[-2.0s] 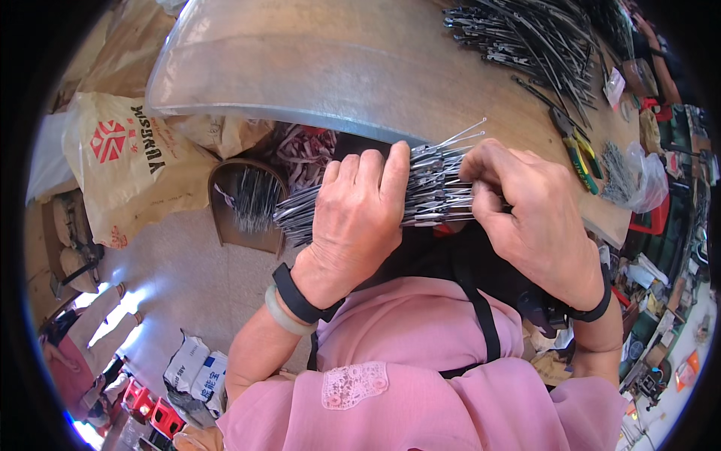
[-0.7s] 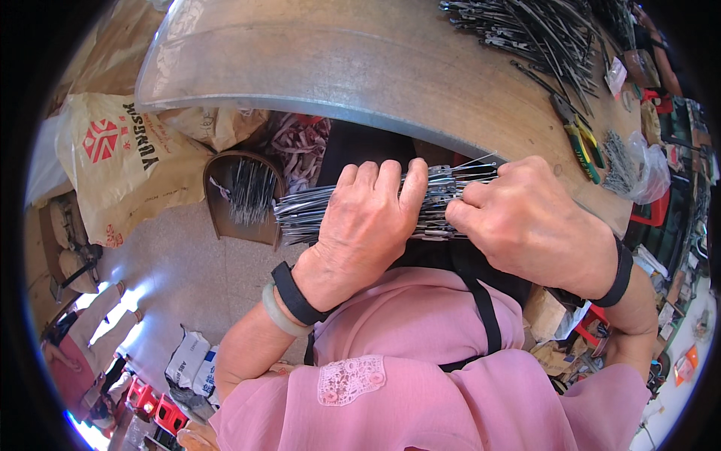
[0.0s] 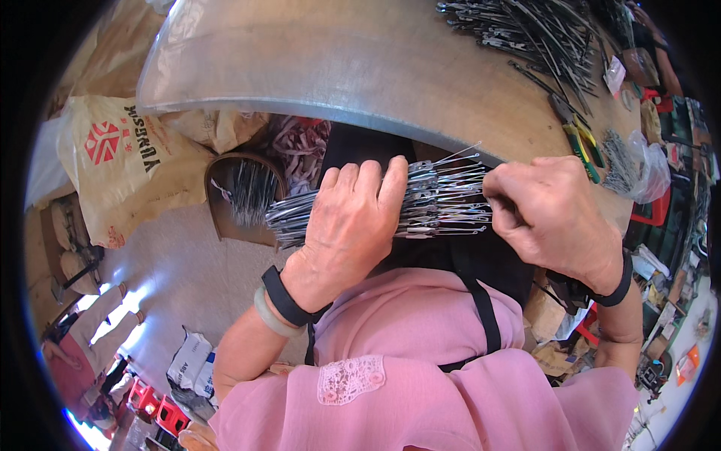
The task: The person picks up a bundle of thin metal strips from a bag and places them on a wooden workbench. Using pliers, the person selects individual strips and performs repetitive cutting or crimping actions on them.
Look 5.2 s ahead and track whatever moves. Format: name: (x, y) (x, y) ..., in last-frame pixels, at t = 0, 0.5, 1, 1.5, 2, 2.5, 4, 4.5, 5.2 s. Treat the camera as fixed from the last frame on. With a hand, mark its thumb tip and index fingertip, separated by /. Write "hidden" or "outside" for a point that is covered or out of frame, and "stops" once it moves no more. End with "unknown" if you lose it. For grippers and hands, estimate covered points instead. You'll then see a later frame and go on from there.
bundle of thin metal ribs: (381, 205) (299, 177) (182, 242) (176, 222) (218, 269) (223, 280) (251, 191) stops
left hand: (378, 204)/(396, 161) (314, 217)/(288, 164) (192, 237)/(174, 195) (188, 230)/(194, 201) (256, 260)/(241, 228) (267, 281)/(255, 251) (280, 196)/(271, 189) (286, 200)/(267, 183) (246, 220)/(241, 213)
right hand: (501, 200)/(503, 192) (424, 254)/(418, 205) (280, 311)/(223, 178) (257, 243)/(227, 195) (295, 256)/(276, 243) (296, 259)/(281, 249) (422, 145)/(350, 62) (409, 131)/(335, 60) (340, 132)/(268, 89)

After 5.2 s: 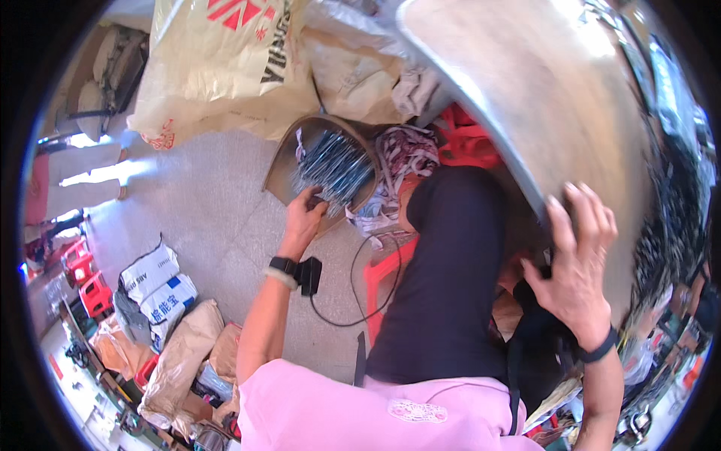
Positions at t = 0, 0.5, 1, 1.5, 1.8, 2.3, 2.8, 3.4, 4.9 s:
hinged dark metal rib: hidden hidden (634, 319) (631, 315) (638, 314) (631, 307) (614, 317) (616, 327) (612, 306)
thin silver wire: hidden hidden hidden hidden hidden hidden (628, 351) (622, 382) (598, 366)
left hand: (323, 204)/(319, 190) (419, 329)/(427, 302) (620, 316)/(631, 313) (621, 295)/(626, 294) (627, 291)/(631, 291) (613, 293)/(611, 290) (594, 315)/(592, 304) (592, 345)/(590, 311) (579, 361)/(580, 354)
right hand: (537, 262)/(549, 200) (598, 389)/(606, 375) (617, 374)/(620, 373) (620, 351)/(622, 353) (622, 347)/(623, 348) (625, 350)/(624, 350) (628, 351)/(630, 353) (628, 405)/(632, 401) (610, 377)/(613, 374)

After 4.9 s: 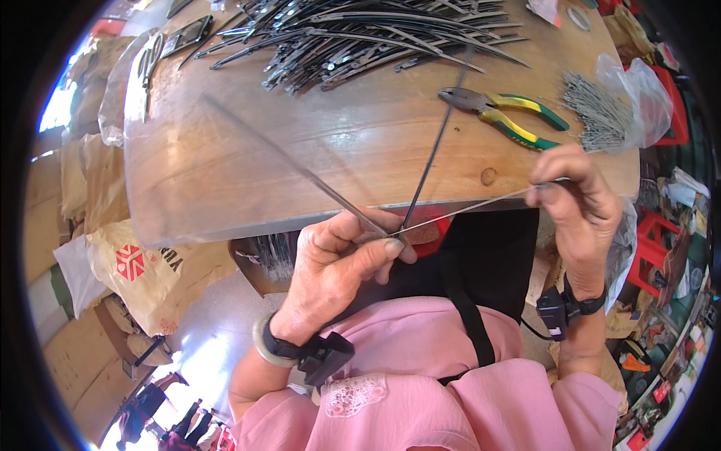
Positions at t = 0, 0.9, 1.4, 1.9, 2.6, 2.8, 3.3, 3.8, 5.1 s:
yellow and green pliers: (498, 112) (498, 112) (491, 112) (514, 199) (442, 210) (416, 202) (601, 102) (535, 83) (587, 99)
hinged dark metal rib: (310, 175) (415, 237) (375, 164) (411, 156) (401, 144) (322, 128) (213, 158) (286, 175) (286, 175)
thin silver wire: (467, 209) (385, 278) hidden hidden hidden hidden hidden hidden hidden
left hand: (395, 245)/(398, 233) (417, 245)/(429, 237) (407, 211)/(426, 215) (408, 206)/(412, 200) (376, 184)/(369, 181) (355, 146)/(359, 146) (224, 182)/(223, 183) (257, 126)/(256, 101) (281, 135)/(300, 114)
right hand: (537, 190)/(539, 178) (457, 235)/(453, 218) (508, 148)/(530, 124) (491, 259)/(494, 224) (437, 260)/(437, 219) (411, 252)/(410, 212) (575, 143)/(581, 131) (573, 118)/(573, 105) (572, 135)/(569, 133)

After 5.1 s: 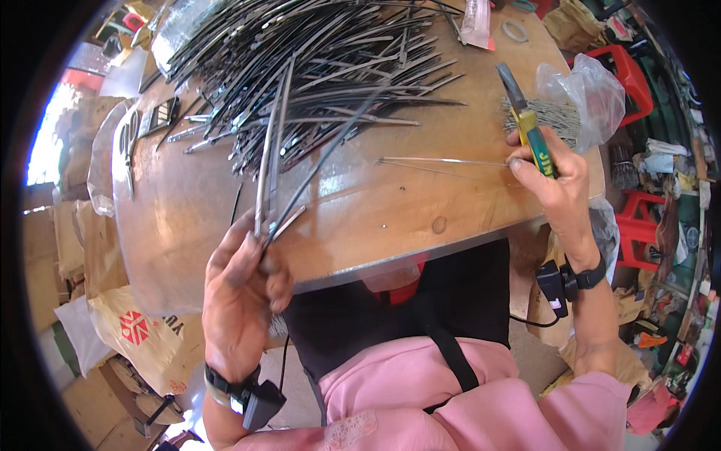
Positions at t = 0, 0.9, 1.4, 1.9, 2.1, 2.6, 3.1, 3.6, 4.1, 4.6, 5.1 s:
yellow and green pliers: (527, 122) (539, 187) (493, 205) (508, 203) (445, 244) (383, 272) (368, 281) (421, 290) (390, 287) (480, 187) (532, 209)
hinged dark metal rib: (268, 152) (299, 240) (294, 240) (287, 251) (327, 239) (348, 245) (351, 254) (420, 281) (290, 309) (227, 240) (227, 240)
hinged dark metal rib: (321, 163) (382, 179) stops
thin silver wire: (445, 160) (428, 268) (408, 324) (419, 277) (404, 296) (373, 325) hidden hidden hidden hidden hidden
thin silver wire: (434, 170) (434, 170) (434, 170) (434, 170) (434, 170) (434, 170) (434, 170) (434, 170) (443, 193) (452, 216) (460, 238)
left hand: (248, 227)/(262, 200) (368, 320)/(363, 311) (359, 315)/(352, 314) (356, 323)/(353, 315) (368, 330)/(368, 323) (353, 339)/(363, 318) (373, 301)/(379, 306) (355, 297)/(361, 297) (273, 300)/(275, 304) (401, 280)/(408, 257) (431, 241)/(451, 222)
right hand: (516, 164)/(515, 161) (509, 242)/(510, 229) (484, 279)/(476, 266) (486, 255)/(489, 239) (461, 271)/(455, 251) (423, 286)/(415, 273) (419, 280)/(414, 274) (428, 335)/(422, 291) (413, 321)/(416, 289) (492, 219)/(495, 198) (506, 249)/(514, 234)

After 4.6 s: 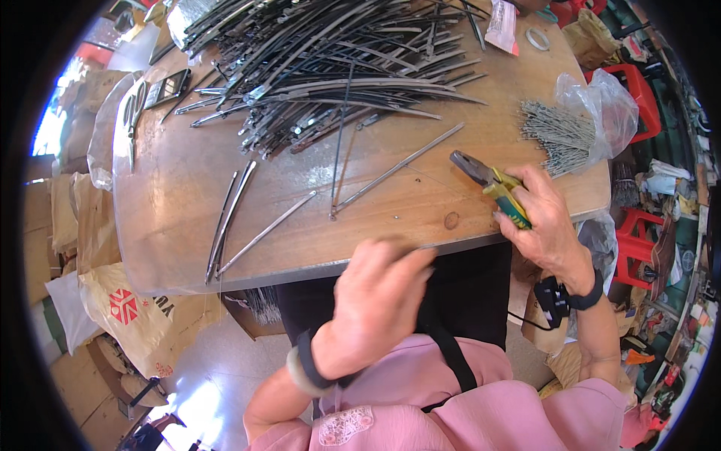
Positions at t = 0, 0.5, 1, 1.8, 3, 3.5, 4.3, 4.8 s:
yellow and green pliers: (493, 186) (543, 212) (551, 197) (534, 204) (445, 238) (435, 245) (453, 276) (419, 286)
hinged dark metal rib: (399, 167) (399, 167) (399, 167) (361, 223) (350, 219) (310, 267) (427, 285) (434, 311)
thin silver wire: (472, 217) (480, 234) (479, 224) (478, 283) (429, 284) (396, 315) hidden hidden
left hand: (411, 272)/(420, 249) (441, 236)/(464, 218) (435, 241)/(449, 211) (311, 293)/(311, 285) (401, 307)/(403, 303) (369, 316)/(386, 299) (380, 279)/(384, 280) (364, 282)/(370, 278)
right hand: (503, 219)/(508, 198) (516, 249)/(524, 235) (522, 228)/(522, 224) (540, 246)/(527, 235) (475, 261)/(476, 241) (471, 272)/(466, 252) (453, 311)/(452, 276) (438, 316)/(436, 286)

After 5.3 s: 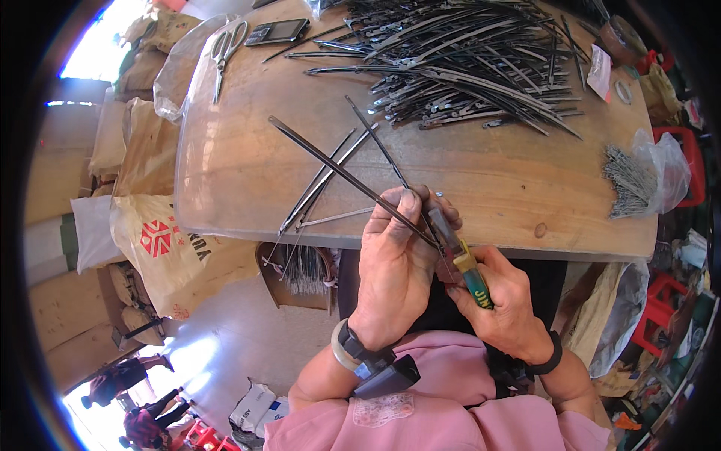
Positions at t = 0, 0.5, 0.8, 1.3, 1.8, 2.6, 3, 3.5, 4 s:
yellow and green pliers: (460, 254) (529, 231) (544, 232) (580, 195) (577, 200) (661, 198) (607, 161) (625, 174) (646, 154)
hinged dark metal rib: (355, 183) (311, 154) (309, 153) (277, 159) stops
hinged dark metal rib: hidden hidden hidden (381, 78) (406, 76) (430, 92) (388, 171) (452, 266) (453, 249)
left hand: (408, 199)/(418, 202) (326, 214)/(278, 160) (296, 200)/(286, 170) (297, 100)/(300, 51) (328, 78)/(333, 72) (322, 77)/(333, 67) (363, 150)/(369, 145) (459, 299)/(468, 272) (448, 311)/(456, 294)
right hand: (453, 295)/(454, 268) (508, 264)/(515, 261) (527, 262)/(533, 257) (564, 228)/(561, 230) (559, 236)/(558, 237) (642, 222)/(634, 218) (615, 192)/(618, 176) (627, 199)/(636, 183) (635, 186)/(639, 174)

